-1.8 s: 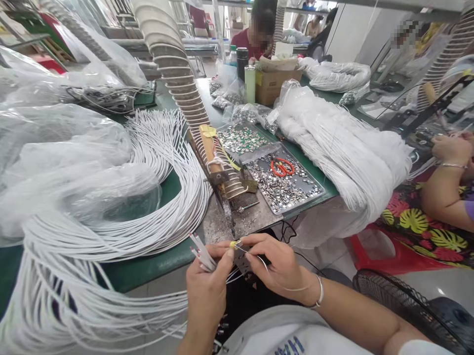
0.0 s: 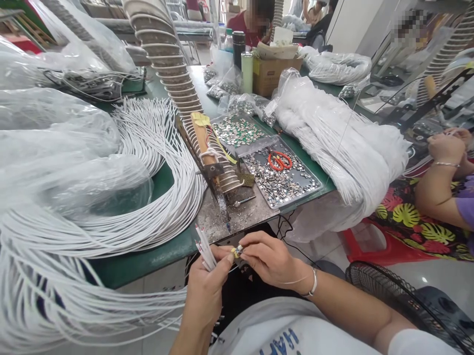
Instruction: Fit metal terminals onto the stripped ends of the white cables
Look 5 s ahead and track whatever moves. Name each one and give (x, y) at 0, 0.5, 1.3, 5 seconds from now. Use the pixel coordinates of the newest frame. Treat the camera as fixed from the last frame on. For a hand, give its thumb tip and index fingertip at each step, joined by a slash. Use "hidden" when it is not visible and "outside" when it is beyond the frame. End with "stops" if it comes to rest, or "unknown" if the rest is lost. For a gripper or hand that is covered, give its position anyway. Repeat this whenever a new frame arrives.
bunch of white cables: (207, 252) (199, 241) (199, 238) (237, 269)
thin solder wire: (270, 273) (263, 260) (259, 254) (327, 295)
small metal terminal: (239, 249) (234, 235) (231, 232) hidden
left hand: (232, 254)/(227, 263) (229, 241)/(224, 250) (225, 236)/(221, 244) (257, 268)/(256, 264)
right hand: (247, 258)/(244, 259) (246, 250)/(243, 251) (243, 244)/(240, 246) (297, 296)/(278, 302)

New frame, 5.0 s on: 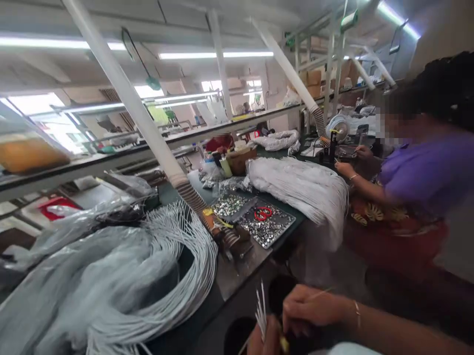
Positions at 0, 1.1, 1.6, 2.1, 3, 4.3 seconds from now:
bunch of white cables: (261, 318) (261, 312) (248, 326) (248, 325) (248, 324) (230, 303)
thin solder wire: (315, 295) (296, 283) (298, 265) (284, 232) (292, 294) (279, 285)
small metal terminal: hidden hidden hidden hidden (270, 308) (250, 278)
left hand: (274, 307)/(276, 310) (276, 303)/(280, 319) (268, 313)/(269, 326) unknown
right hand: (290, 297)/(292, 322) (275, 296)/(281, 302) (275, 264)/(276, 269) (268, 224)/(266, 226) (272, 308)/(272, 309) (261, 280)/(262, 284)

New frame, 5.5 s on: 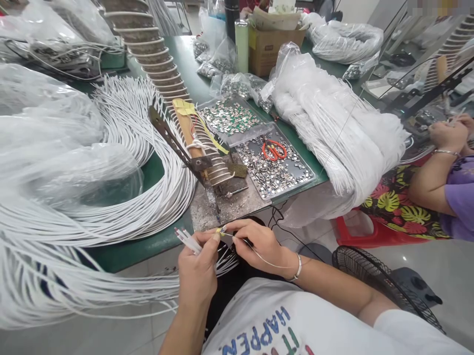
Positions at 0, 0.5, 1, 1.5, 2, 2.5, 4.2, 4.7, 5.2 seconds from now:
bunch of white cables: (190, 242) (189, 236) (183, 234) (191, 240) (201, 260) (240, 256) hidden (204, 256) (212, 268)
thin solder wire: (259, 255) (259, 250) (255, 245) (257, 250) (292, 249) (274, 284) (289, 187) (292, 213) (275, 263)
small metal terminal: (224, 229) (224, 223) (220, 219) (224, 227) (268, 237) hidden hidden hidden hidden
small metal terminal: hidden hidden hidden hidden hidden hidden hidden (268, 194) (241, 264)
left hand: (218, 234)/(213, 244) (219, 229)/(213, 238) (216, 227)/(209, 236) (220, 234)/(215, 243) (220, 259)/(226, 260) (252, 273)/(249, 252) unknown
right hand: (237, 242)/(235, 245) (237, 235)/(235, 240) (232, 232)/(231, 236) (235, 237)/(235, 240) (271, 236)/(272, 240) (247, 274)/(245, 275) (268, 175)/(270, 178) (269, 195)/(269, 199) (245, 263)/(241, 265)

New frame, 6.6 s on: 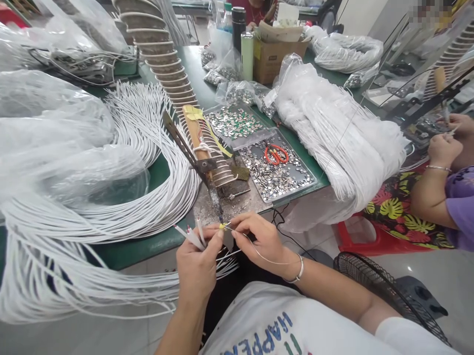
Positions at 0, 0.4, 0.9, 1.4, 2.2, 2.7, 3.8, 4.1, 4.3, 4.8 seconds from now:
bunch of white cables: (194, 238) (190, 237) (194, 246) (198, 249) (192, 233) (188, 233) (230, 267) (230, 271) (234, 265) (229, 267)
thin solder wire: (258, 252) (257, 251) (258, 256) (263, 263) (255, 249) (254, 247) (279, 264) (282, 271) (286, 275) (293, 266)
small metal terminal: (227, 225) (226, 224) (229, 236) (231, 244) (226, 222) (224, 219) hidden hidden hidden hidden
left hand: (220, 232)/(219, 238) (217, 230)/(215, 235) (221, 241)/(219, 245) (226, 250)/(221, 258) (219, 231)/(216, 237) (218, 227)/(212, 234) (241, 270)/(246, 274) (243, 272)/(246, 290) (247, 270)/(245, 298) (252, 266)/(249, 271)
right hand: (236, 235)/(237, 240) (233, 231)/(234, 237) (235, 241)/(234, 245) (237, 248)/(236, 250) (232, 234)/(233, 237) (231, 230)/(231, 234) (256, 255)/(249, 255) (248, 263)/(247, 265) (252, 274)/(252, 276) (256, 266)/(259, 268)

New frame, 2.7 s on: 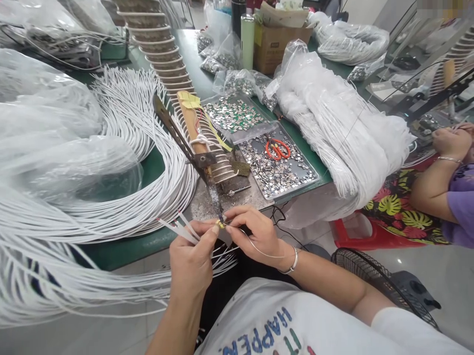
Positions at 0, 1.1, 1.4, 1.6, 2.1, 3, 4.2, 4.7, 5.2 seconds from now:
bunch of white cables: (185, 232) (229, 265) (230, 270) (234, 264) (228, 266) (217, 262) (218, 266) (207, 265) (198, 245)
thin solder wire: (256, 248) (280, 263) (284, 270) (289, 275) (296, 266) (287, 191) (284, 271) (288, 274) (263, 254)
small metal terminal: hidden hidden hidden hidden hidden (264, 169) (249, 264) (240, 254) (232, 231)
left hand: (217, 226)/(211, 233) (241, 268)/(246, 271) (243, 270)/(246, 289) (248, 270)/(245, 297) (252, 265)/(249, 270) (239, 256)/(234, 264) (240, 264)/(237, 273) (233, 257)/(231, 266) (223, 236)/(222, 243)
right hand: (231, 230)/(231, 234) (257, 253)/(250, 253) (249, 263)/(248, 264) (254, 274)/(253, 276) (258, 267)/(260, 268) (269, 173)/(268, 177) (253, 263)/(248, 266) (259, 253)/(245, 236) (240, 237)/(242, 243)

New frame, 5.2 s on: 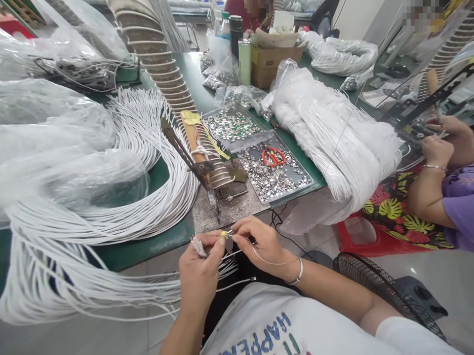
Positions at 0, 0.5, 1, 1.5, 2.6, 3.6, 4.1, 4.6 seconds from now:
bunch of white cables: (199, 247) (192, 239) (193, 244) (203, 251) (191, 233) (215, 246) (233, 272) (226, 268)
thin solder wire: (258, 254) (251, 248) (252, 249) (263, 262) (248, 243) (262, 250) (268, 289) (279, 274)
small metal terminal: (230, 233) (223, 223) (224, 228) (232, 245) (224, 220) (238, 238) hidden hidden
left hand: (221, 238)/(221, 245) (217, 230)/(215, 235) (217, 233)/(215, 239) (227, 251)/(222, 260) (220, 228)/(211, 235) (228, 243)/(230, 248) (246, 268)/(248, 282) (238, 267)/(240, 278)
right hand: (237, 238)/(239, 243) (229, 229)/(231, 234) (230, 232)/(232, 236) (237, 250)/(239, 250) (227, 228)/(229, 231) (240, 236)/(242, 240) (244, 284)/(248, 282) (249, 277)/(262, 271)

